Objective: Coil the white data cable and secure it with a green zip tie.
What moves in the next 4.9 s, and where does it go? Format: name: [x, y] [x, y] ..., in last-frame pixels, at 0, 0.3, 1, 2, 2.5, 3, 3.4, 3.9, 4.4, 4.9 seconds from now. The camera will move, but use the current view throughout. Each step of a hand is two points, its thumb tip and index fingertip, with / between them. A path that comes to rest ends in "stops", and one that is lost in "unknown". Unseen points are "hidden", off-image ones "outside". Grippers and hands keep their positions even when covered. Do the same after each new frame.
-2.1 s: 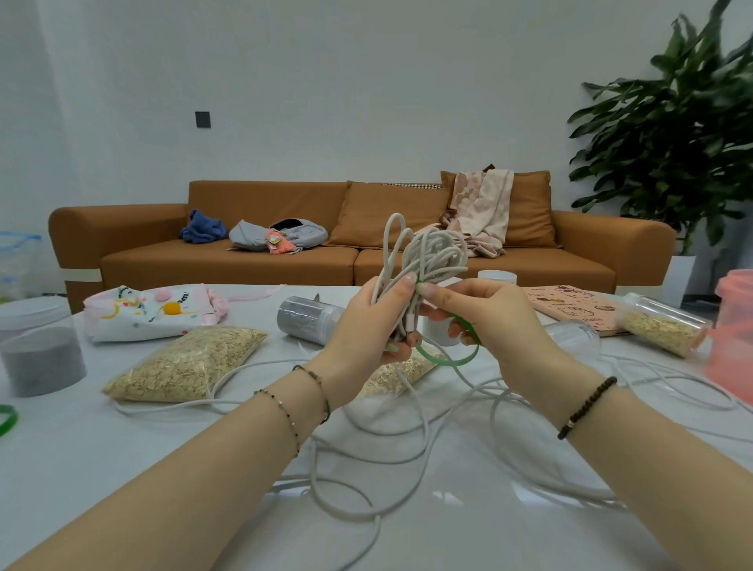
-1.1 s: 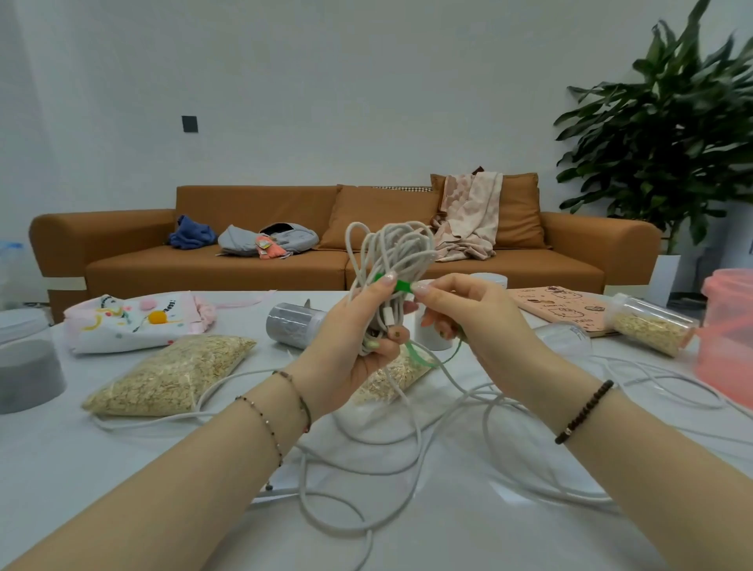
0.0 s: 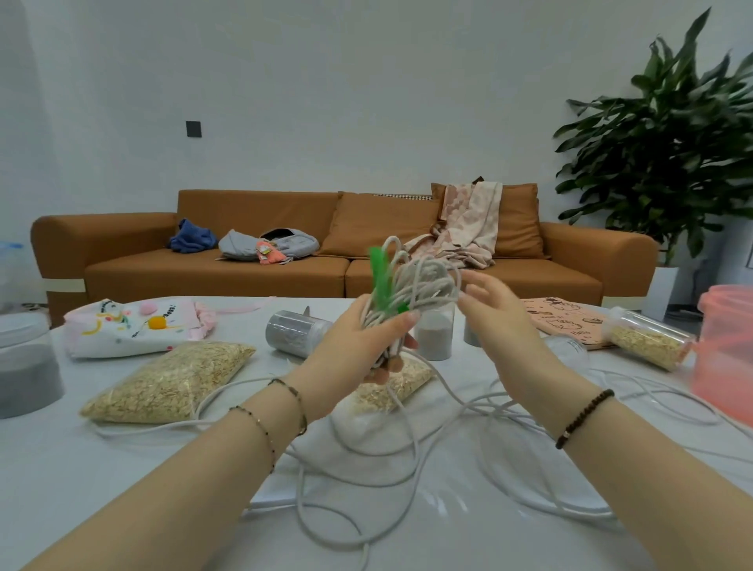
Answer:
white data cable: [408, 294] [383, 303] [375, 299] [399, 290] [401, 289] [402, 284] [398, 292] [388, 290] [387, 301] [395, 297]
green zip tie: [380, 277] [399, 293] [380, 322] [403, 295] [402, 291] [401, 291] [402, 296] [381, 296] [409, 294] [419, 298]
left hand: [417, 314]/[407, 310] [391, 324]/[368, 314] [378, 315]/[346, 313] [396, 303]/[409, 311] [403, 299]/[413, 298] [396, 281]/[421, 295] [392, 273]/[420, 297] [410, 291]/[415, 304] [390, 286]/[416, 308] [394, 289]/[403, 303]
right hand: [456, 288]/[455, 268] [466, 250]/[448, 278] [390, 331]/[391, 339] [435, 299]/[435, 308] [428, 303]/[429, 313] [423, 299]/[425, 309] [421, 295]/[419, 305] [412, 299]/[418, 307] [427, 293]/[430, 295] [430, 301]/[451, 308]

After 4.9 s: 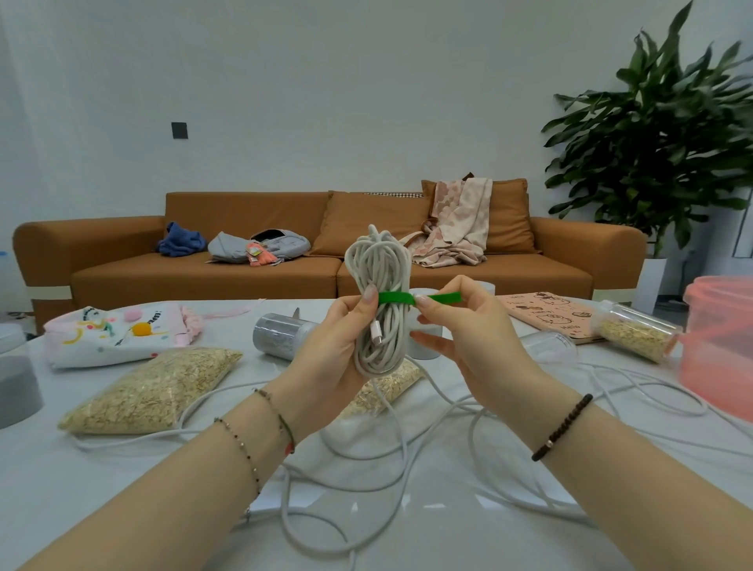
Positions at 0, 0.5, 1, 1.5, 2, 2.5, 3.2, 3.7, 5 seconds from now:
white data cable: [380, 298] [396, 312] [378, 296] [379, 297] [384, 299] [387, 301] [392, 298] [388, 304] [386, 302]
green zip tie: [404, 298] [400, 298] [388, 299] [388, 300] [368, 304] [383, 307] [383, 304] [381, 305] [375, 303]
left hand: [378, 290]/[388, 304] [379, 294]/[415, 311] [372, 286]/[374, 293] [383, 292]/[374, 288] [392, 300]/[381, 296] [364, 290]/[386, 296] [372, 290]/[383, 288] [366, 291]/[386, 294] [366, 285]/[384, 289]
right hand: [416, 301]/[436, 307] [410, 293]/[425, 304] [405, 294]/[406, 297] [407, 300]/[412, 303] [401, 307]/[405, 310] [400, 309]/[413, 312] [398, 305]/[402, 314] [398, 308]/[392, 309] [396, 308]/[391, 312]

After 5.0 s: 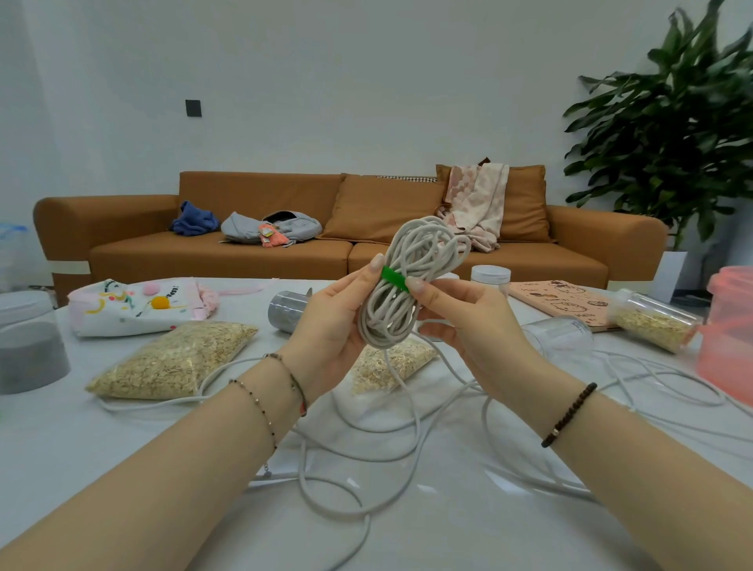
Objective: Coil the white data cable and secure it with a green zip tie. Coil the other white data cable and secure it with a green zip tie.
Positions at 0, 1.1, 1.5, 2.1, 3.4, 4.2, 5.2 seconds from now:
white data cable: [406, 278] [410, 283] [407, 274] [117, 323] outside stops
green zip tie: [394, 279] [396, 285] [384, 275] [88, 318] outside stops
white data cable: [425, 424] [425, 424] [425, 424] [425, 424] [425, 424] [425, 424] [704, 441]
left hand: [385, 262]/[402, 268] [392, 273]/[402, 286] [387, 258]/[391, 278] [67, 370]/[88, 296] [13, 406]/[44, 391] [465, 470]/[491, 475] [668, 387]/[638, 422]
right hand: [413, 286]/[407, 290] [416, 287]/[405, 288] [399, 288]/[394, 283] [93, 330]/[77, 347] [134, 442]/[86, 422] [646, 389]/[616, 398] [700, 384]/[699, 398]

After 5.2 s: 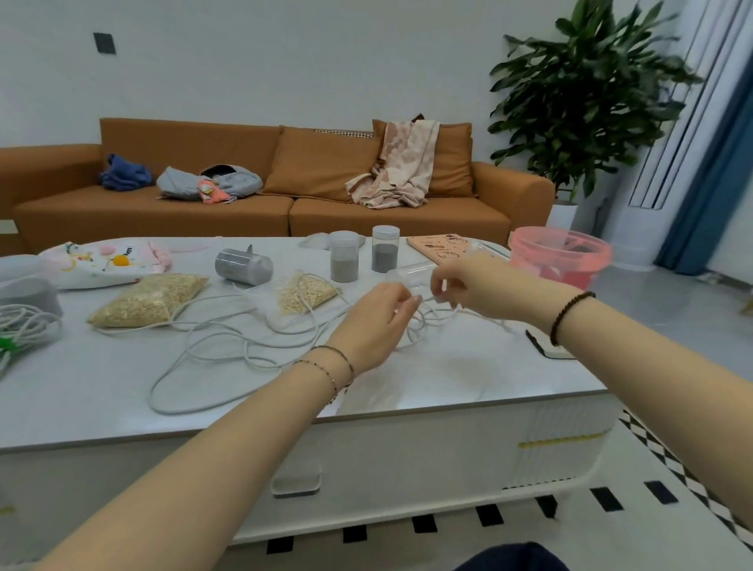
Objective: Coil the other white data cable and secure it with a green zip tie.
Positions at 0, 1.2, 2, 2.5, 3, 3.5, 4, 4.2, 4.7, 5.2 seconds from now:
white data cable: [418, 313] [292, 265] [259, 262] [293, 278] [267, 274] [256, 256] [289, 268] [293, 272] [256, 247] [278, 245]
left hand: [416, 293]/[410, 312] [264, 225]/[280, 237] [197, 224]/[207, 230] [277, 259]/[273, 267] [253, 240]/[254, 248] [240, 230]/[246, 239] [282, 247]/[292, 260] [290, 255]/[297, 271] [257, 231]/[264, 244] [277, 227]/[285, 248]
right hand: [438, 292]/[437, 299] [303, 261]/[314, 277] [305, 257]/[310, 274] [316, 240]/[322, 257] [285, 264]/[306, 280] [298, 253]/[308, 268] [305, 257]/[317, 267] [298, 262]/[319, 273] [311, 236]/[319, 258] [305, 233]/[304, 246]

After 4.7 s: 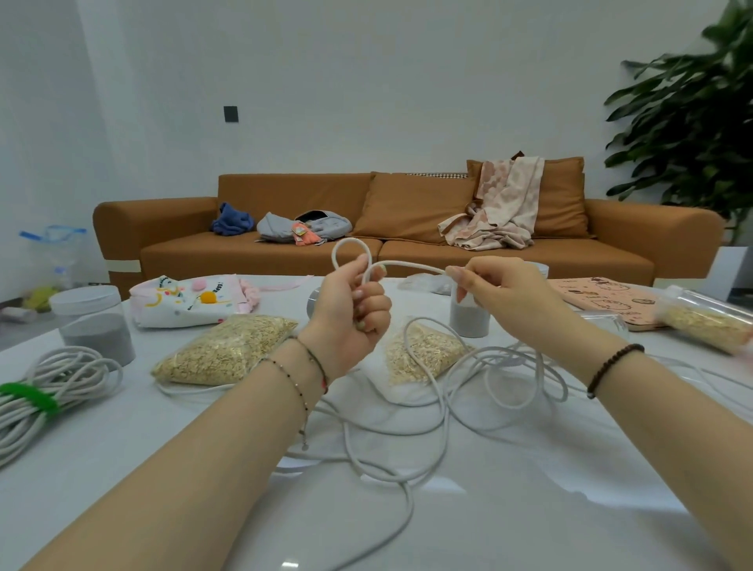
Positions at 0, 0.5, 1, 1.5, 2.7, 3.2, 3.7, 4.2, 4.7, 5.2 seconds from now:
white data cable: [362, 283] [391, 281] [409, 293] [393, 283] [356, 272] [381, 275] [425, 330] [437, 338] [428, 332] [334, 261]
left hand: [369, 260]/[380, 277] [398, 253]/[406, 284] [423, 260]/[425, 305] [391, 260]/[404, 298] [359, 238]/[376, 258] [399, 260]/[407, 269] [462, 326]/[458, 337] [450, 304]/[480, 331] [436, 290]/[460, 312] [309, 237]/[332, 244]
right hand: [448, 266]/[458, 300] [442, 261]/[439, 281] [427, 282]/[430, 300] [412, 295]/[422, 317] [400, 316]/[406, 345] [423, 259]/[416, 265] [424, 285]/[411, 278] [445, 287]/[418, 276] [438, 280]/[421, 251] [398, 331]/[393, 354]

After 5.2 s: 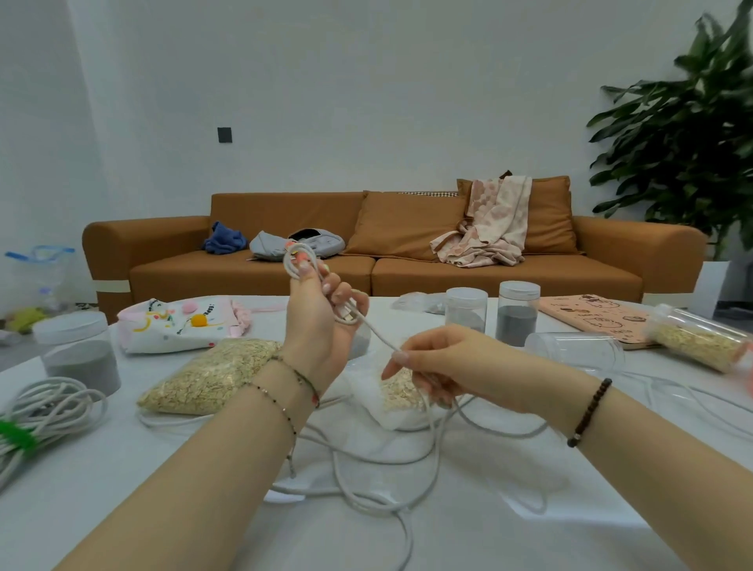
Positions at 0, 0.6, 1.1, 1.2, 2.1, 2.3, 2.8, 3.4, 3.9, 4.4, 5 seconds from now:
white data cable: [327, 286] [314, 287] [385, 325] [388, 328] [365, 312] [380, 314] [391, 310] [379, 304] [313, 292] [348, 302] [384, 332]
left hand: [302, 262]/[325, 269] [293, 258]/[317, 266] [390, 297]/[401, 306] [395, 300]/[406, 309] [359, 288]/[381, 302] [365, 272]/[393, 306] [398, 278]/[401, 315] [380, 270]/[398, 302] [296, 252]/[318, 272] [346, 260]/[359, 283] [395, 298]/[404, 326]
right hand: [392, 357]/[387, 380] [437, 309]/[428, 331] [423, 324]/[437, 334] [426, 321]/[440, 325] [440, 286]/[445, 297] [434, 292]/[441, 303] [413, 317]/[425, 327] [402, 335]/[406, 348] [397, 344]/[418, 361] [409, 339]/[426, 352] [408, 330]/[437, 329]

